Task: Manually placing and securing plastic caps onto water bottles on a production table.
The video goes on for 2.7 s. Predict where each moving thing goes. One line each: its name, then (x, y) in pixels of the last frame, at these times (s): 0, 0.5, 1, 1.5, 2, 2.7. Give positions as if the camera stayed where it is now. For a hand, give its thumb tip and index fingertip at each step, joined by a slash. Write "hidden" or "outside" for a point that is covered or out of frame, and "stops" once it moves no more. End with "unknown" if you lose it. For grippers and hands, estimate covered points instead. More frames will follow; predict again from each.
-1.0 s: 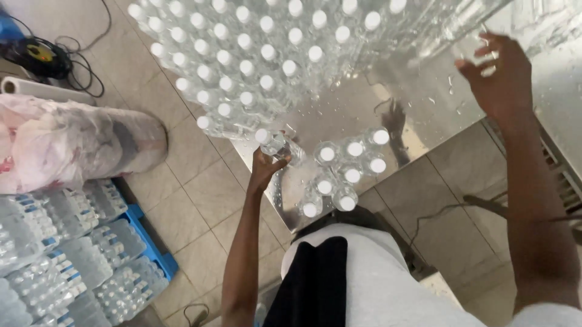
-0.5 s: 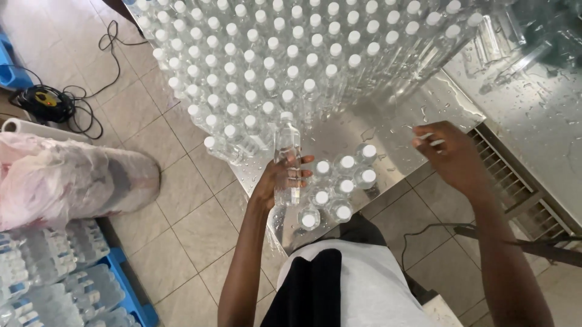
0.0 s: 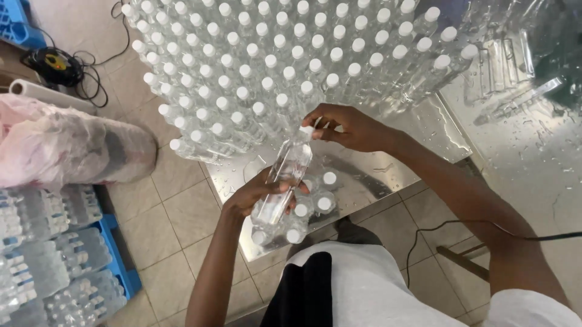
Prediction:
clear water bottle with white cap: (284, 179) (338, 180) (357, 185) (375, 136) (397, 94) hidden
left hand: (285, 188)/(298, 171) (339, 196)/(356, 183) (352, 193)/(373, 186) (359, 146)/(385, 116) (258, 189)/(262, 172) (259, 172)/(268, 166)
right hand: (315, 132)/(307, 123) (395, 146)/(377, 128) (415, 146)/(405, 151) (408, 110)/(405, 124) (401, 78)/(419, 70) (326, 172)/(335, 165)

